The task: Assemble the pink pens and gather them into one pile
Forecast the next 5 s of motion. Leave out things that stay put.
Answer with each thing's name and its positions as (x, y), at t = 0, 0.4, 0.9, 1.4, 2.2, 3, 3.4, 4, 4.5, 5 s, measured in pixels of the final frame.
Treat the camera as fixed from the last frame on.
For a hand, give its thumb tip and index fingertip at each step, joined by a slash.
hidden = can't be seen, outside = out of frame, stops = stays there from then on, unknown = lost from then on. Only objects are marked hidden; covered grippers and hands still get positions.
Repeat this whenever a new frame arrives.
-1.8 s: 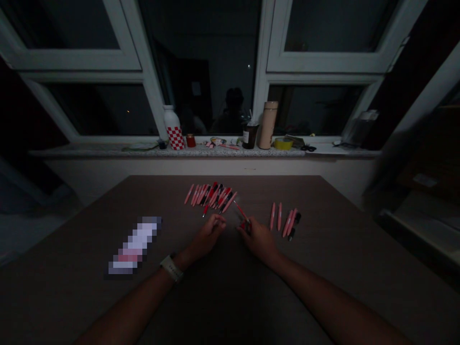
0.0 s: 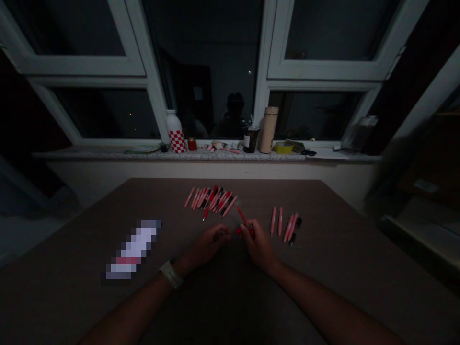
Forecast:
slim pink-red pen body: (244, 219) (246, 221) (245, 221) (241, 224) (237, 231) (261, 211) (246, 212) (243, 224) (238, 227) (247, 221)
short red pen grip section: (238, 231) (238, 230) (236, 231) (233, 232) (228, 237) (223, 222) (221, 220) (223, 225) stops
left hand: (230, 235)/(231, 237) (231, 237)/(233, 237) (229, 233)/(231, 237) (230, 234)/(230, 229) (232, 242)/(235, 234) (225, 227)/(225, 224) (225, 225)/(223, 220) (228, 230)/(225, 224) (229, 232)/(227, 227) (229, 231)/(231, 226)
right hand: (243, 226)/(242, 231) (244, 225)/(241, 229) (243, 227)/(240, 231) (239, 230)/(239, 236) (233, 237)/(237, 239) (257, 218)/(253, 224) (249, 222)/(245, 226) (242, 232)/(242, 228) (240, 232)/(240, 233) (239, 229)/(240, 231)

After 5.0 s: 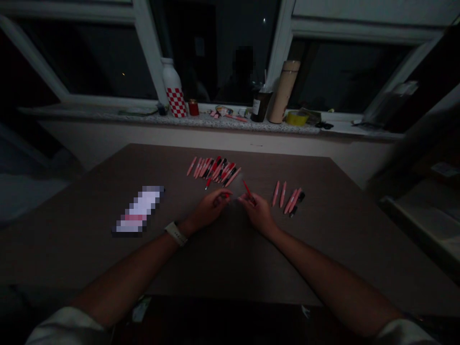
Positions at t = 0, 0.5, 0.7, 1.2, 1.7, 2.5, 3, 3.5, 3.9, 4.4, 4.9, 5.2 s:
slim pink-red pen body: (249, 192) (246, 193) (245, 194) (238, 198) (236, 198) (236, 198) (236, 200) (242, 195) (255, 189) (248, 194) stops
short red pen grip section: (225, 196) (227, 200) (226, 200) (212, 186) (212, 189) (213, 189) (214, 190) (220, 191) (221, 194) (223, 198) (227, 201) (229, 204)
left hand: (230, 200)/(232, 195) (233, 204)/(233, 202) (233, 204)/(233, 203) (219, 187)/(218, 186) (220, 188)/(219, 188) (220, 189)/(219, 189) (222, 191)/(222, 190) (227, 195)/(226, 186) (228, 198)/(227, 188) (232, 201)/(229, 201) (232, 204)/(235, 203) (235, 209)/(236, 206)
right hand: (240, 198)/(241, 201) (237, 202)/(237, 205) (237, 202)/(237, 207) (238, 202)/(238, 209) (237, 204)/(239, 211) (237, 204)/(239, 210) (237, 205)/(240, 208) (241, 200)/(240, 206) (246, 194)/(250, 197) (243, 201)/(245, 199) (241, 198)/(244, 201) (235, 202)/(240, 205)

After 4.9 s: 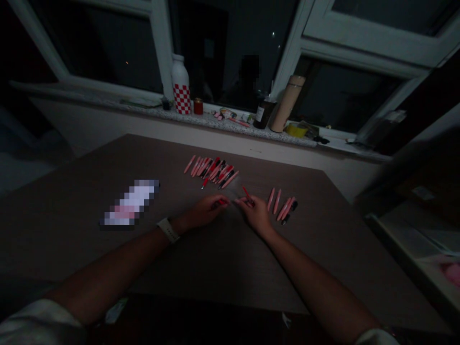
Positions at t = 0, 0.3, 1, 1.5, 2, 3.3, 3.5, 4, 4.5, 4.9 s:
slim pink-red pen body: (248, 196) (245, 198) (245, 199) (245, 196) (237, 200) stops
short red pen grip section: (223, 202) (225, 205) (225, 206) (224, 199) (214, 190) stops
left hand: (228, 206)/(231, 205) (231, 211)/(232, 208) (231, 211)/(235, 207) (227, 203)/(230, 200) (222, 193)/(221, 189) (221, 193)/(219, 190) (221, 193)/(220, 190) (223, 194)/(221, 194) stops
right hand: (237, 201)/(239, 204) (232, 204)/(236, 208) (230, 205)/(235, 211) (240, 197)/(233, 206) (238, 199)/(235, 209) stops

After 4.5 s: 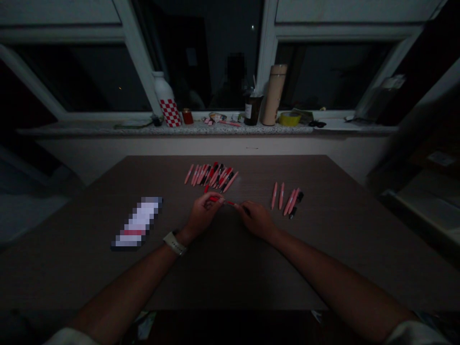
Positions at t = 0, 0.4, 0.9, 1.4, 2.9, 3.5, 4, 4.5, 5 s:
short red pen grip section: (214, 198) (215, 199) (206, 192) (208, 193) (216, 201) (216, 202) (214, 200) (214, 200) (214, 203)
left hand: (224, 200)/(222, 199) (224, 201)/(222, 198) (216, 192)/(215, 194) (215, 192)/(218, 193) (223, 202)/(224, 200) (223, 203)/(225, 203) (224, 202)/(221, 198) (224, 202)/(221, 199) (225, 207)/(221, 204)
right hand: (235, 206)/(239, 215) (237, 205)/(240, 215) (238, 204)/(241, 214) (237, 204)/(241, 215) (237, 207)/(242, 214) (237, 209)/(241, 211) (237, 208)/(241, 212) (238, 208)/(240, 205) (238, 210)/(238, 207)

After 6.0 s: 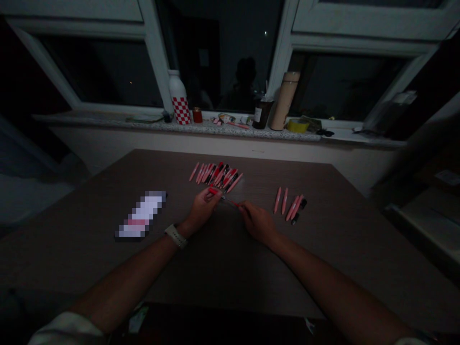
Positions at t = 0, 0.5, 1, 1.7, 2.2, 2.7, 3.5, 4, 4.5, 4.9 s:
slim pink-red pen body: (238, 205) (239, 206) (243, 204) (253, 198) (272, 199) (259, 198) (248, 201) stops
short red pen grip section: (213, 191) (213, 190) (212, 190) (220, 197) (225, 201) (224, 202) (224, 206) stops
left hand: (222, 193)/(220, 197) (221, 192)/(219, 196) (222, 193)/(220, 194) (227, 200)/(227, 201) (230, 205)/(229, 203) (231, 207)/(229, 204) (228, 209)/(226, 206) stops
right hand: (241, 210)/(237, 210) (241, 210)/(238, 211) (244, 206)/(241, 208) (254, 204)/(249, 203) (275, 201)/(270, 203) (257, 202)/(254, 200) (249, 203)/(245, 203) (250, 203)/(246, 191) (251, 202)/(247, 197) (249, 202)/(244, 199)

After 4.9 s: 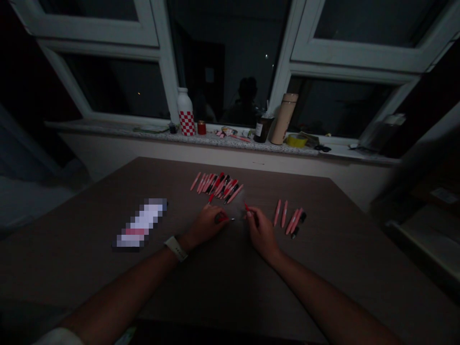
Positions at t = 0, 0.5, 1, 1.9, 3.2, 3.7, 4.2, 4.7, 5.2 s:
slim pink-red pen body: (248, 209) (241, 218) (246, 211) (245, 215) (247, 216) (243, 222) (245, 216) stops
left hand: (229, 221)/(227, 218) (230, 216)/(229, 213) (229, 220)/(227, 218) (231, 218)/(232, 215) (229, 221)/(229, 216) (235, 225)/(235, 222) (227, 221)/(227, 218) (228, 212)/(232, 208) (232, 223)/(236, 216)
right hand: (249, 213)/(245, 210) (242, 221)/(235, 216) (248, 214)/(244, 213) (241, 219)/(242, 218) (243, 216)/(243, 222) (237, 223)/(237, 228) (243, 218)/(242, 220) stops

